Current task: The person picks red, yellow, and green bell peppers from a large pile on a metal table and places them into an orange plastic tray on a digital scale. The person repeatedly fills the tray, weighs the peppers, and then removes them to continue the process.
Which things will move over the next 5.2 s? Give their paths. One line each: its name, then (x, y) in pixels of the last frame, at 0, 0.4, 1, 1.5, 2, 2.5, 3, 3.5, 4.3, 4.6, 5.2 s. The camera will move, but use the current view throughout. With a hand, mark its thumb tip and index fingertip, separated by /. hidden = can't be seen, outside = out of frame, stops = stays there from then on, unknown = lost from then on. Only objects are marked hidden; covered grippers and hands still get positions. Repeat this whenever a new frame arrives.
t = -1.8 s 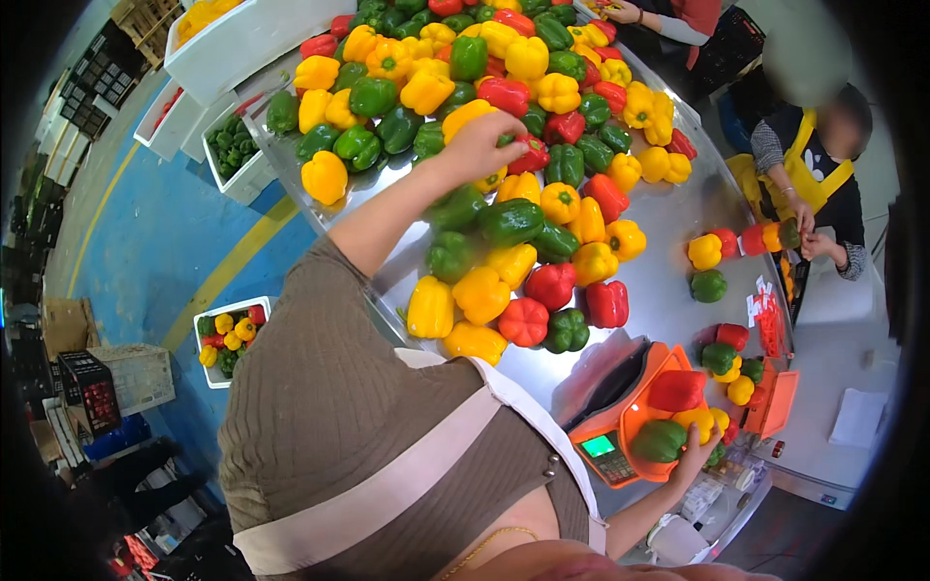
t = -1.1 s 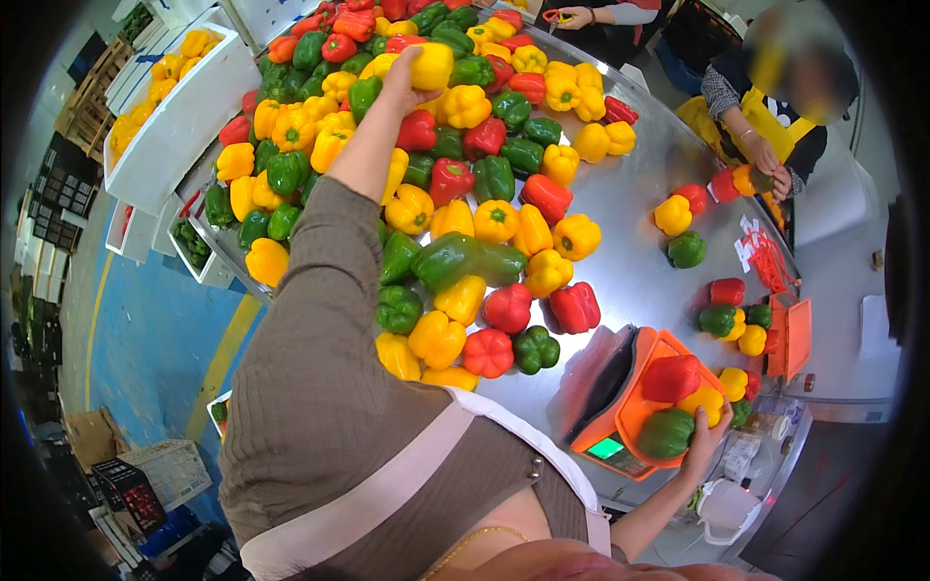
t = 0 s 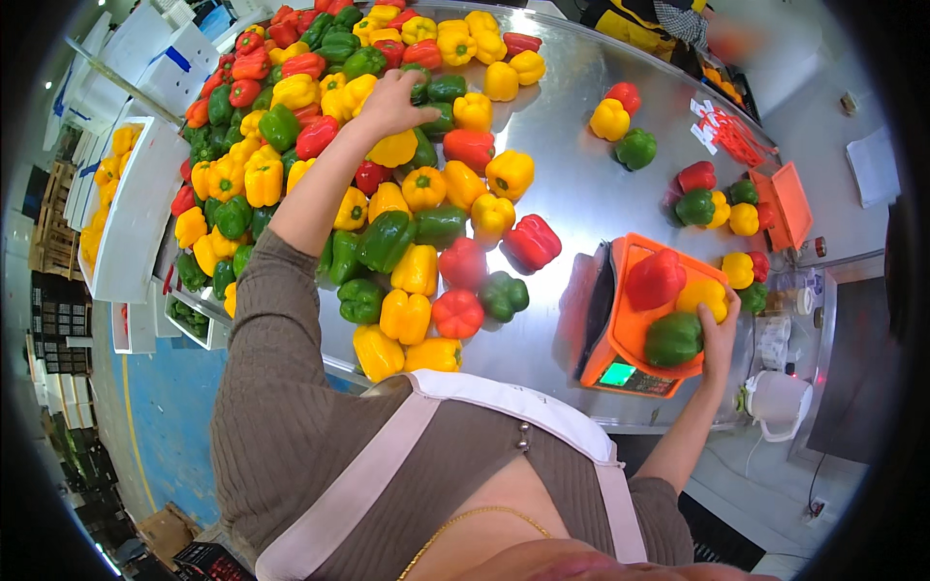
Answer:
lobed yellow bell pepper: (456, 41) (456, 39) (448, 24) (529, 53) (566, 249) (664, 308) (737, 352) (715, 334) stops
long yellow bell pepper: (703, 299) (705, 313) (705, 315) (702, 301) (708, 296) (725, 331) (709, 292) (710, 239) (424, 236) (419, 237) (419, 225)
left hand: (434, 115)/(422, 75) (461, 62)/(442, 25) (451, 25)/(444, 17) (531, 80)/(507, 30) (561, 264)/(563, 201) (660, 321)/(656, 245) (701, 312)/(722, 271) (714, 226)/(720, 179) (425, 242)/(413, 195) (423, 243)/(412, 201) (444, 204)/(410, 193)
right hand: (704, 306)/(722, 286) (704, 320)/(723, 296) (705, 326)/(723, 301) (699, 311)/(720, 287) (700, 302)/(723, 280) (710, 350)/(744, 293) (721, 348)/(746, 331) (720, 354)/(739, 341) (702, 394)/(707, 382) stops

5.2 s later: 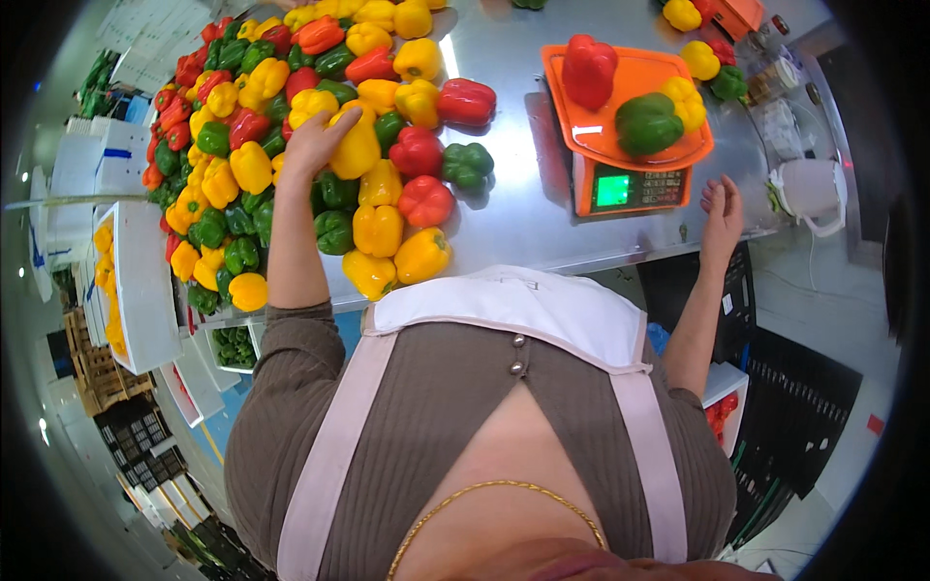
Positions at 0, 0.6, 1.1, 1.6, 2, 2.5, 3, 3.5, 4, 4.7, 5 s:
lobed yellow bell pepper: (683, 103) (683, 103) (683, 103) (683, 103) (683, 103) (683, 103) (672, 83) (672, 8) outside outside outside
red bell pepper: (589, 70) (589, 70) (597, 75) (626, 81) (626, 81) (626, 81) (624, 74) outside outside stops
green bell pepper: (648, 123) (648, 123) (648, 123) (648, 123) (648, 123) (648, 123) (644, 128) (647, 33) (605, 10) (604, 0) (604, 0)
left hand: (359, 110)/(336, 122) (392, 112)/(343, 72) (607, 134)/(560, 33) (603, 141)/(523, 40) (533, 138)/(412, 64) (591, 154)/(522, 61) (637, 164)/(592, 60) (639, 58)/outside (602, 26)/outside (545, 24)/(536, 8) (551, 10)/outside
right hand: (718, 187)/(718, 176) (717, 160)/(722, 146) (689, 140)/(700, 92) (690, 108)/(692, 61) (716, 122)/(722, 71) (706, 124)/(708, 66) (661, 124)/(649, 61) (664, 37)/outside (623, 13)/outside (668, 61)/(666, 24) (704, 92)/(707, 61)

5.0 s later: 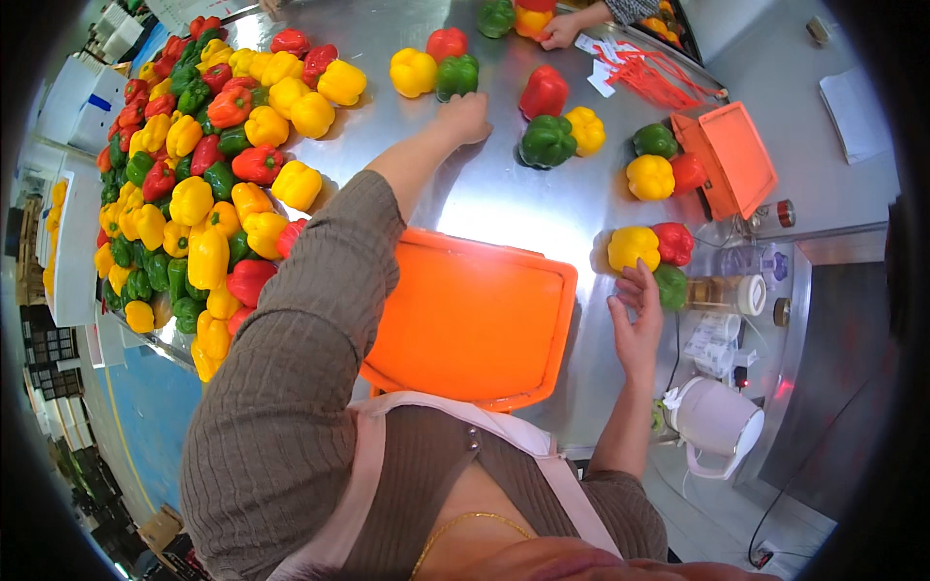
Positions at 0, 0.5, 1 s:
left hand: (488, 129)/(480, 105) (329, 192)/(316, 134) (270, 320)/(265, 302)
right hand: (611, 300)/(639, 261) (632, 346)/(655, 313) (590, 343)/(606, 314)

